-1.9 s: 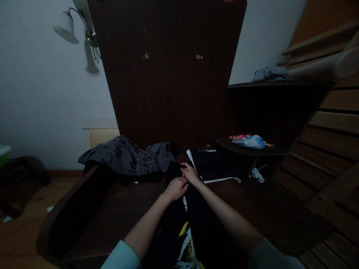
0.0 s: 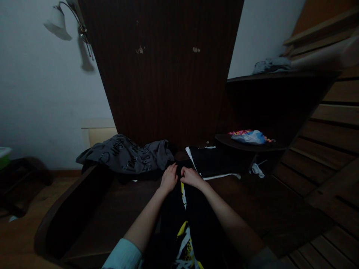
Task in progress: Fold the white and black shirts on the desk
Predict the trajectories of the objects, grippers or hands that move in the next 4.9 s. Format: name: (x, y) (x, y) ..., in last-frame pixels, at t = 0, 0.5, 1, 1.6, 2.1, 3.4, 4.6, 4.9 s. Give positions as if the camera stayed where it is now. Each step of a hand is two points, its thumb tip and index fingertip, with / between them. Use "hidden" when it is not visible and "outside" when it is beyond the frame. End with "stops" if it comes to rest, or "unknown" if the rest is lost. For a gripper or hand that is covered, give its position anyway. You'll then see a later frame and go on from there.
left hand: (175, 175)/(178, 166) (175, 176)/(182, 166) (174, 177)/(182, 168) (174, 177)/(180, 167) (175, 175)/(179, 166) (170, 173)/(177, 164) (176, 168)/(177, 166) (176, 167)/(177, 164)
right hand: (182, 180)/(182, 176) (183, 195)/(184, 196) (192, 200)/(194, 206) (188, 214)/(191, 220) (196, 191)/(199, 192) (182, 187)/(181, 177) (181, 172)/(179, 170) (180, 175)/(180, 176)

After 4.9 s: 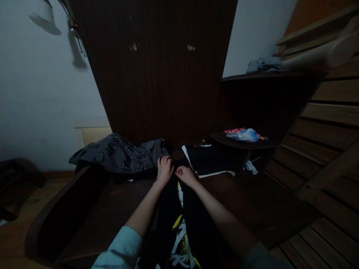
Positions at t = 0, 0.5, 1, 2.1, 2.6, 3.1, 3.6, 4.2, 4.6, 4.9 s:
black T-shirt with yellow and white print: (181, 217) (184, 214) (183, 207) (183, 211) (181, 215) (178, 203) (179, 205) (177, 203) (174, 193) (174, 196)
left hand: (172, 166)/(173, 162) (183, 225)/(174, 221) (181, 225)/(183, 219) (165, 176)/(163, 174) (165, 174)/(165, 171) (166, 170)/(162, 159) (160, 170)/(159, 171) (160, 170)/(160, 174) (167, 177)/(163, 180) (153, 212)/(151, 199)
right hand: (176, 173)/(176, 174) (175, 171)/(175, 173) (176, 170)/(175, 172) (175, 170)/(182, 167) (181, 166)/(179, 163) (172, 151)/(176, 145) (171, 178)/(172, 170) (172, 169)/(173, 164) (171, 163)/(172, 161) (175, 173)/(174, 169)

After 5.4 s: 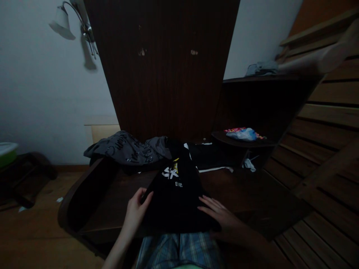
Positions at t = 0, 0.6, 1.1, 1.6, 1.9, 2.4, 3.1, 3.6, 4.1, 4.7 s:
black T-shirt with yellow and white print: (178, 188) (186, 189) (190, 189) (190, 189) (189, 188) (185, 187) stops
left hand: (152, 192)/(150, 196) (181, 238)/(182, 216) (167, 237)/(174, 223) (168, 225)/(171, 225) (164, 232)/(170, 226) (142, 213)/(145, 204) (134, 223)/(136, 215) (139, 224)/(143, 211) (129, 216)/(132, 202) (124, 220)/(125, 202)
right hand: (211, 235)/(198, 209) (220, 206)/(218, 204) (234, 199)/(234, 196) (181, 220)/(177, 217) (181, 217)/(177, 220) (176, 197)/(174, 195) (233, 216)/(223, 204) (235, 207)/(231, 206) (253, 192)/(246, 186) (256, 202)/(248, 201)

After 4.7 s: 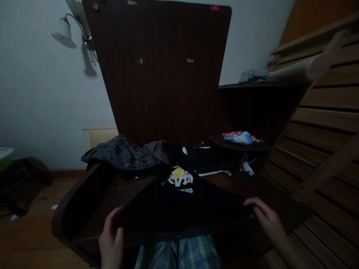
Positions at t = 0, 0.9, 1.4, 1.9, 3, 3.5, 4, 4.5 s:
black T-shirt with yellow and white print: (181, 191) (182, 195) (182, 195) (180, 199) (183, 198) stops
left hand: (120, 227)/(121, 209) (121, 229)/(128, 229) (135, 222)/(126, 224) (139, 225)/(141, 221) (183, 248)/(194, 243) (170, 255)/(172, 231) (155, 247)/(164, 227) (152, 250)/(157, 249)
right hand: (254, 207)/(246, 205) (250, 212)/(247, 213) (242, 218)/(241, 217) (163, 182)/(165, 188) (175, 180)/(179, 177) stops

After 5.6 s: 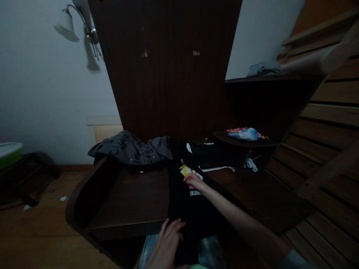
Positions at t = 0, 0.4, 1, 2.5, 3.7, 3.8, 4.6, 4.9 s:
left hand: (180, 260)/(184, 240) (187, 227)/(198, 215) (190, 218)/(196, 215) (196, 173)/(199, 179) (190, 164)/(186, 165) (189, 164)/(185, 165) (192, 168)/(190, 168) (192, 169)/(190, 169)
right hand: (185, 183)/(184, 181) (182, 168)/(179, 165) (189, 160)/(188, 158) (209, 213)/(204, 207) (213, 255)/(204, 247) (210, 254)/(204, 246) (218, 204)/(220, 208) (215, 208)/(216, 209)

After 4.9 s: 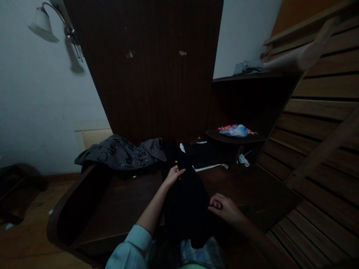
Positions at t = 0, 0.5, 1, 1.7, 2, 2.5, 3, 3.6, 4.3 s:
left hand: (186, 169)/(184, 169) (186, 169)/(184, 168) (185, 169)/(182, 168) (184, 168)/(178, 169) (184, 169)/(177, 169) (183, 169)/(178, 170) (183, 170)/(177, 170) (190, 171)/(189, 172) (187, 169)/(192, 174)
right hand: (210, 207)/(211, 208) (219, 206)/(218, 207) (221, 201)/(222, 201) (210, 195)/(212, 190) (212, 191)/(213, 188) (200, 182)/(199, 182) (202, 175)/(203, 178) (202, 173)/(202, 176) (201, 173)/(203, 174)

